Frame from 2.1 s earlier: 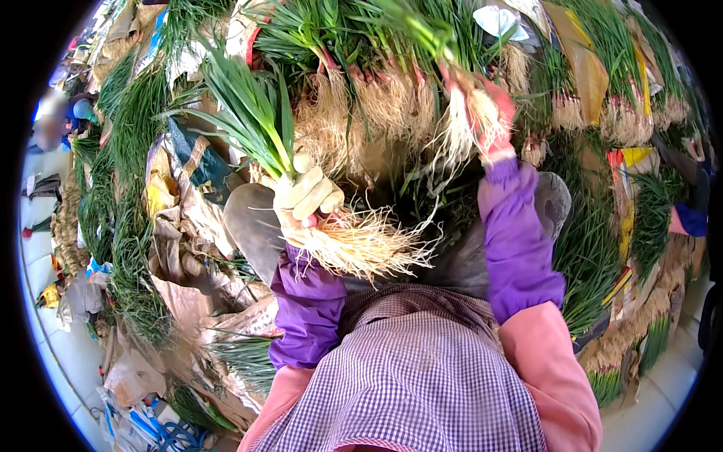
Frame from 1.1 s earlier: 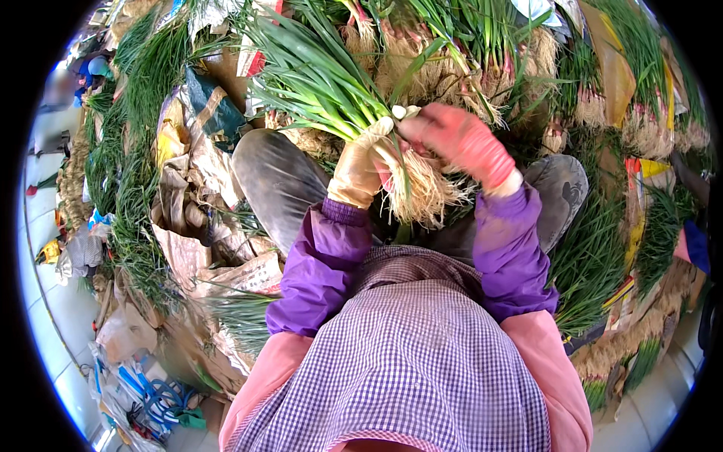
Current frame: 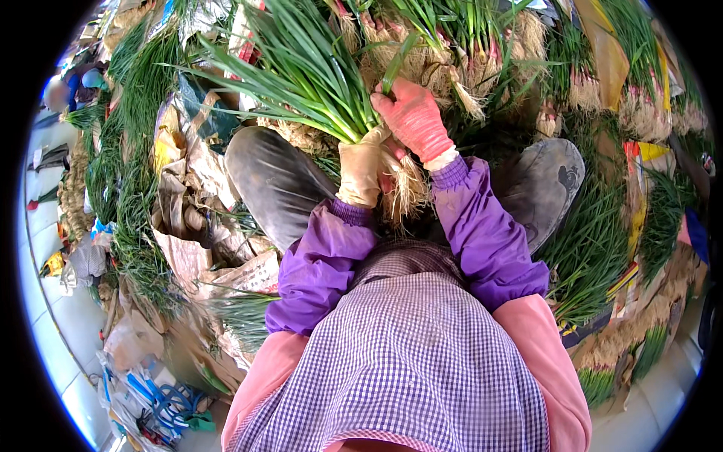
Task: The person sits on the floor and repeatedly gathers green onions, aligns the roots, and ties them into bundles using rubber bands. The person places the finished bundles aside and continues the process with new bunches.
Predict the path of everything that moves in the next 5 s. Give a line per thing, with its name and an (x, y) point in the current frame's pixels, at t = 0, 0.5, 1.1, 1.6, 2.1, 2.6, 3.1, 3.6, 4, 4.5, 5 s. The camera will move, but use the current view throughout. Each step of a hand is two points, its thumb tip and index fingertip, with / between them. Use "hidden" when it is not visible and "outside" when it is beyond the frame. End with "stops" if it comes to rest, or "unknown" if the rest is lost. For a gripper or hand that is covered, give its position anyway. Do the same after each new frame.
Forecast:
bunch of green onions: (359, 130) (301, 149) (347, 141) (356, 136) (344, 143) (335, 151) (331, 142) (326, 147) (342, 143) (339, 144) (270, 198)
single green onion: hidden (423, 54) (430, 48) (374, 93) (365, 79) (347, 90) (345, 87) (412, 54) (336, 115) (347, 105) hidden
left hand: (383, 130)/(390, 137) (330, 129)/(345, 112) (363, 136)/(375, 117) (377, 134)/(382, 132) (366, 141)/(371, 134) (354, 147)/(360, 144) (347, 134)/(357, 132) (342, 138)/(354, 122) (356, 143)/(374, 132) (344, 160)/(358, 158) (256, 175)/(264, 161)
right hand: (372, 99)/(381, 92) (371, 105)/(377, 107) (432, 79)/(449, 59) (387, 103)/(391, 99) (362, 80)/(372, 73) (399, 134)/(409, 133) (456, 185)/(459, 187) (427, 93)/(431, 86) (384, 88)/(392, 74) (356, 124)/(366, 118) (441, 66)/(440, 58)

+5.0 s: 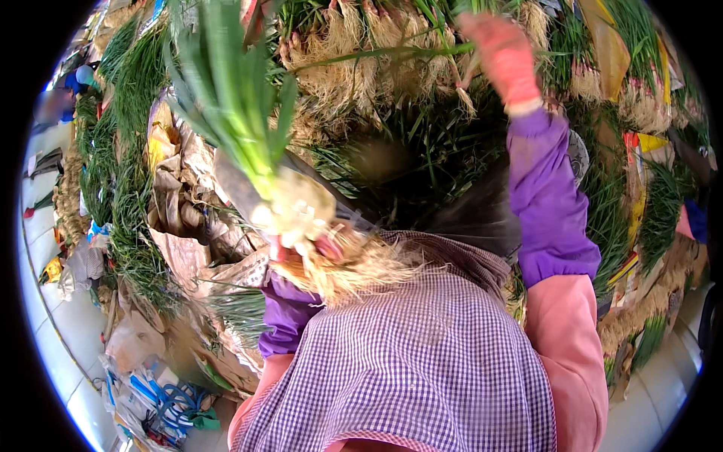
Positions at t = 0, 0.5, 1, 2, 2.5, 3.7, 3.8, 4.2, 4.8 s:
bunch of green onions: (273, 192) (360, 125) (373, 129) (360, 145) (373, 139) (301, 94) (309, 94) (333, 111) (364, 123)
single green onion: hidden (444, 44) (401, 66) (385, 79) hidden hidden hidden hidden hidden
single green onion: hidden hidden hidden hidden hidden outside outside (455, 24) (376, 82)
left hand: (257, 167)/(265, 152) (370, 116)/(390, 107) (396, 121)/(400, 129) (381, 139)/(392, 141) (393, 133)/(405, 132) (307, 88)/(322, 74) (308, 95)/(322, 82) (344, 106)/(361, 101) (388, 117)/(399, 130)
right hand: (445, 53)/(445, 44) (439, 74)/(446, 74) (402, 71)/(423, 75) (435, 102)/(442, 99) (408, 115)/(409, 127) (457, 18)/(460, 22) (473, 13)/(468, 14) (486, 64)/(465, 67) (384, 88)/(387, 98)

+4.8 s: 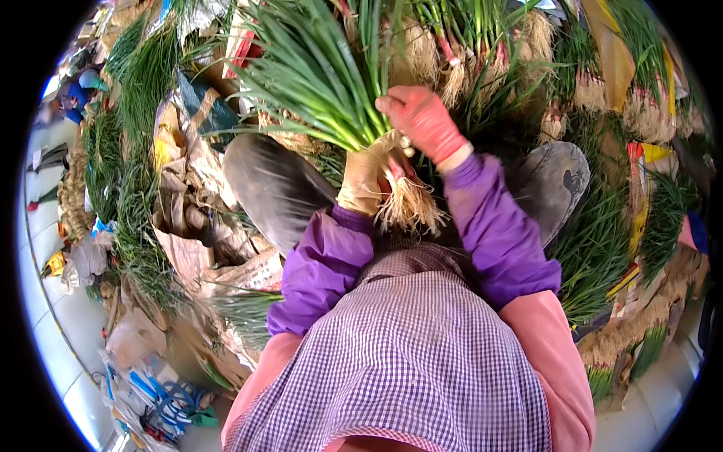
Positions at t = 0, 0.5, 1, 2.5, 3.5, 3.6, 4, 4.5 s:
bunch of green onions: (367, 136) (343, 127) (370, 131) (358, 126) (338, 144) (329, 146) (310, 147) (285, 147)
single green onion: (441, 40) (447, 38) (397, 94) (358, 97) (343, 122) (330, 123) (312, 122) (278, 120)
left hand: (391, 130)/(401, 144) (342, 121)/(371, 108) (387, 118)/(400, 116) (357, 132)/(370, 120) (336, 146)/(353, 134) (327, 144)/(347, 132) (308, 145)/(327, 133) (293, 155)/(310, 141)
right hand: (388, 102)/(391, 112) (446, 71)/(458, 65) (418, 134)/(421, 124) (415, 88)/(405, 80) (384, 172)/(378, 159) (406, 193)/(402, 187) (429, 200)/(415, 145) (420, 275)/(414, 260)

